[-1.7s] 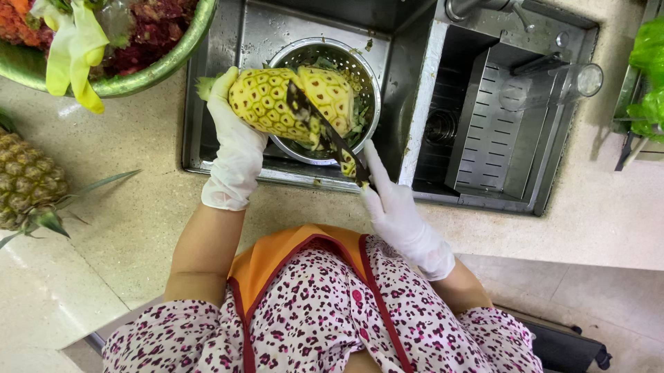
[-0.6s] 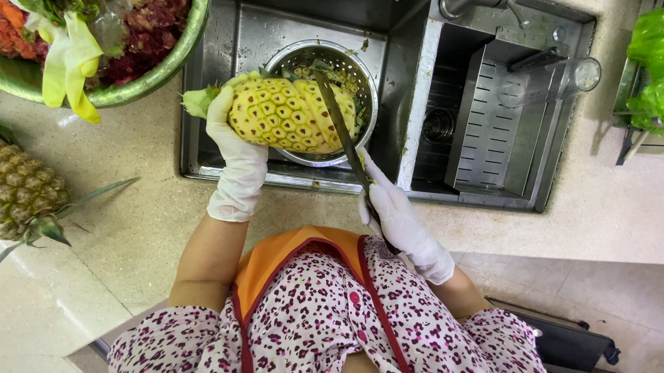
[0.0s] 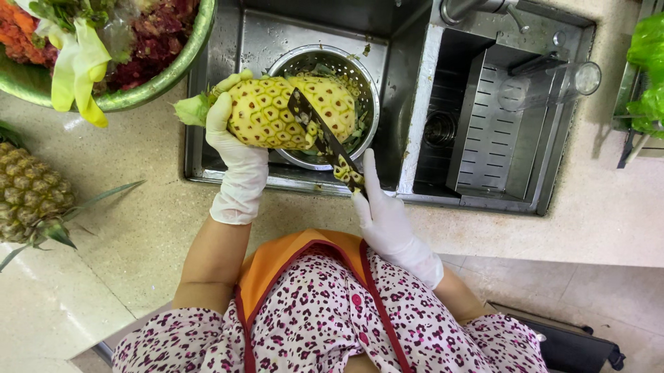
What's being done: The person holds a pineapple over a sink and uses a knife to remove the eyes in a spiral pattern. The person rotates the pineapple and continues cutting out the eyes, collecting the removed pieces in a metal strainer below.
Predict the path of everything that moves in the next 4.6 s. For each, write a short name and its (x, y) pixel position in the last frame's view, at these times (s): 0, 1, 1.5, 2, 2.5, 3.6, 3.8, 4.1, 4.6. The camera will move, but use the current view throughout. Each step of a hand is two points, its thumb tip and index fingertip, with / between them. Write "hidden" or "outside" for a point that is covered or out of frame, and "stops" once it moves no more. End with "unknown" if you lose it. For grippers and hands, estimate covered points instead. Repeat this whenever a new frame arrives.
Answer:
peeled pineapple: (286, 111) (289, 122) (300, 114) (294, 111) (302, 127) (309, 107) (308, 107) (297, 91) (312, 100)
dark-bladed knife: (337, 153) (352, 149) (346, 150) (339, 152) (369, 132) (349, 154) (342, 140) (327, 145) (328, 107)
left hand: (222, 97)/(233, 78) (241, 116)/(245, 83) (257, 88)/(250, 75) (243, 103)/(230, 84) (258, 120)/(252, 94) (251, 75)/(265, 73) (249, 73)/(263, 72) (224, 68)/(256, 64) (247, 77)/(271, 73)
right hand: (356, 196)/(374, 151) (369, 167)/(353, 136) (356, 186)/(369, 146) (353, 194)/(368, 151) (386, 139)/(351, 146) (361, 177)/(361, 142) (357, 168)/(359, 131) (343, 187)/(353, 145) (340, 148)/(356, 103)

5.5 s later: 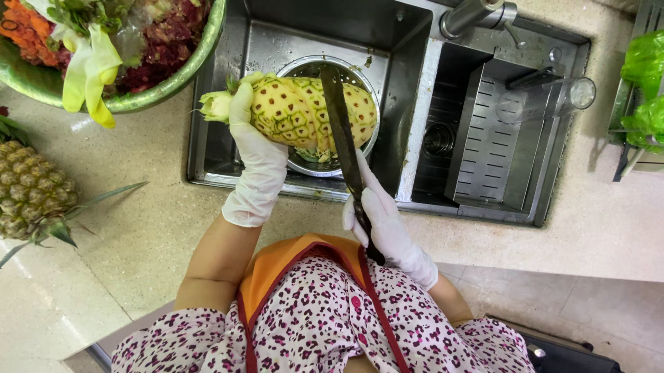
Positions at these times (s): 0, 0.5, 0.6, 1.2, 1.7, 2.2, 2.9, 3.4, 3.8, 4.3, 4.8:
peeled pineapple: (306, 112) (299, 104) (299, 102) (309, 115) (304, 123) (312, 133) (307, 121) (311, 141) (329, 121) (316, 111) (324, 117)
dark-bladed knife: (349, 164) (328, 150) (326, 150) (335, 126) (348, 163) (355, 160) (329, 151) (375, 132) (385, 114) (343, 159) (340, 146)
left hand: (243, 90)/(256, 79) (233, 83)/(250, 71) (233, 87)/(247, 72) (255, 98)/(263, 81) (258, 110)/(268, 86) (276, 126)/(286, 99) (273, 119)/(269, 91) (284, 137)/(292, 110) (303, 111)/(306, 73) (267, 79)/(269, 73) (279, 83)/(285, 78)
right hand: (365, 188)/(356, 151) (346, 196)/(358, 152) (342, 195)/(356, 152) (342, 162)/(346, 117) (368, 185)/(351, 146) (375, 190)/(355, 156) (344, 190)/(353, 143) (388, 139)/(368, 126) (393, 141)/(370, 121) (357, 187)/(354, 148) (352, 176)/(355, 136)

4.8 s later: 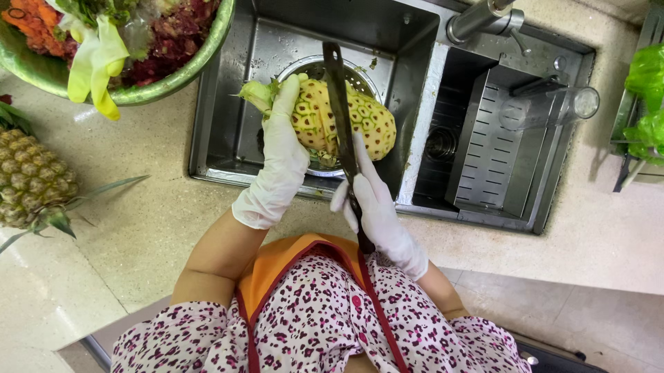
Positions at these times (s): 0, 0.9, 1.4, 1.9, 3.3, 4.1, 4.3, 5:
peeled pineapple: (332, 117) (324, 109) (328, 112) (323, 104) (324, 124) (333, 138) (334, 140) (310, 122)
dark-bladed knife: (347, 147) (356, 145) (349, 146) (326, 143) (338, 147) (378, 126) (384, 226) (362, 170)
left hand: (289, 82)/(296, 77) (286, 82)/(292, 70) (292, 86)/(292, 78) (284, 85)/(279, 79) (320, 125)/(310, 91) (291, 108)/(301, 78) (282, 101)/(305, 75) (250, 79)/(273, 80)
right hand: (358, 177)/(362, 138) (369, 177)/(362, 135) (363, 178)/(359, 137) (340, 189)/(353, 145) (359, 195)/(362, 150) (401, 144)/(367, 149) (390, 165)/(365, 174) (379, 195)/(377, 157)

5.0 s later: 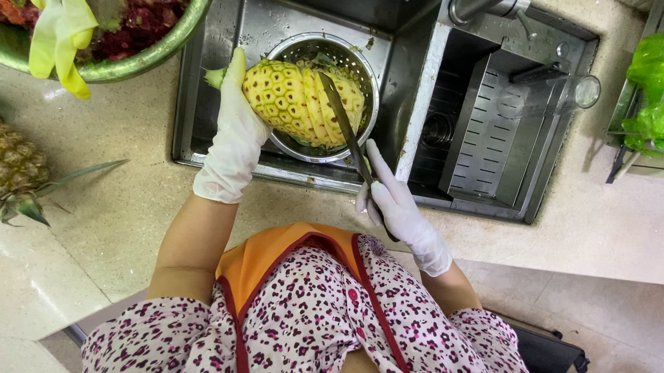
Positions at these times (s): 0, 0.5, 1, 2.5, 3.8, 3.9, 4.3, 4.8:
peeled pineapple: (301, 103) (304, 113) (309, 121) (299, 104) (283, 91) (287, 94) (285, 103) (285, 104)
dark-bladed knife: (356, 155) (353, 158) (339, 136) (360, 152) (341, 151) (339, 143) (357, 146) (354, 150)
left hand: (235, 53)/(261, 55) (259, 66)/(274, 65) (266, 77)/(287, 79) (236, 68)/(252, 66) (211, 68)/(235, 61) (216, 72)/(243, 64) (217, 76)/(240, 61) (221, 79)/(241, 58)
right hand: (374, 183)/(372, 142) (376, 195)/(372, 152) (370, 179)/(365, 128) (377, 184)/(367, 147) (355, 193)/(377, 148) (352, 182)/(377, 136) (375, 179)/(369, 139) (374, 178)/(363, 142)

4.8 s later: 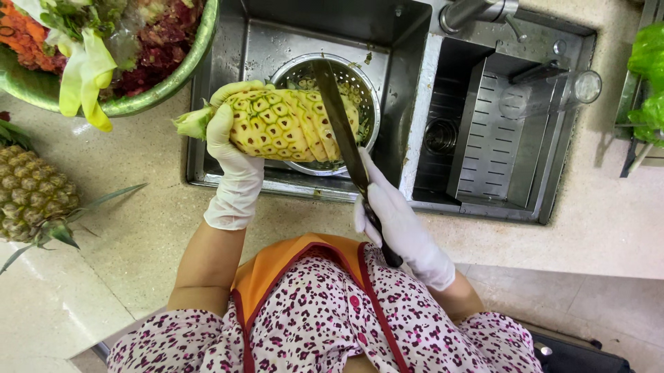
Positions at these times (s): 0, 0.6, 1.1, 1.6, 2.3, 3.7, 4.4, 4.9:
peeled pineapple: (284, 124) (290, 128) (306, 152) (301, 125) (308, 119) (298, 111) (296, 105) (303, 116)
dark-bladed knife: (353, 162) (327, 128) (351, 122) (357, 162) (342, 146) (346, 162) (328, 153) (326, 125)
left hand: (225, 107)/(242, 86) (241, 117)/(249, 91) (267, 154)/(293, 89) (247, 93)/(258, 90) (249, 92)/(269, 88) (239, 88)/(255, 78) (237, 89)/(252, 74) (259, 103)/(266, 81)
right hand: (373, 187)/(362, 154) (341, 168)/(364, 119) (383, 152)/(347, 178) (372, 197)/(368, 155) (356, 170)/(356, 135) (361, 185)/(354, 150) (345, 197)/(355, 154) (348, 172)/(351, 129)

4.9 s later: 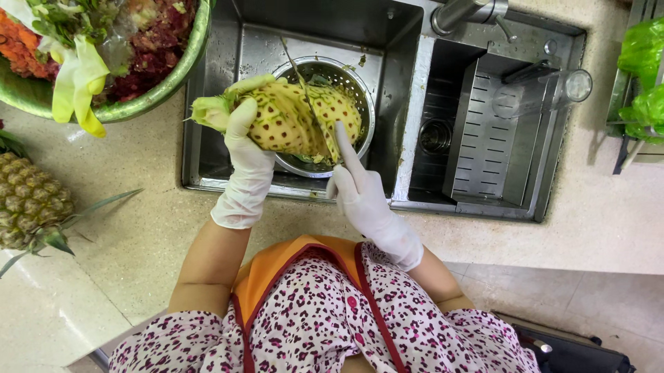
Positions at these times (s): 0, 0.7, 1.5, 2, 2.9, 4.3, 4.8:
peeled pineapple: (296, 118) (288, 127) (289, 122) (293, 122) (330, 145) (312, 104) (316, 114)
dark-bladed knife: (320, 126) (340, 167) (326, 163) (314, 134) (364, 119) (319, 152) (335, 141)
left hand: (252, 106)/(258, 84) (251, 121)/(260, 92) (253, 126)/(256, 92) (260, 124)/(260, 90) (311, 161)/(312, 79) (251, 86)/(255, 86) (264, 94)/(263, 83)
right hand: (341, 173)/(345, 130) (358, 186)/(340, 163) (347, 208)/(351, 161) (332, 175)/(337, 125) (390, 142)/(353, 152) (337, 197)/(348, 154) (352, 179)/(352, 133)

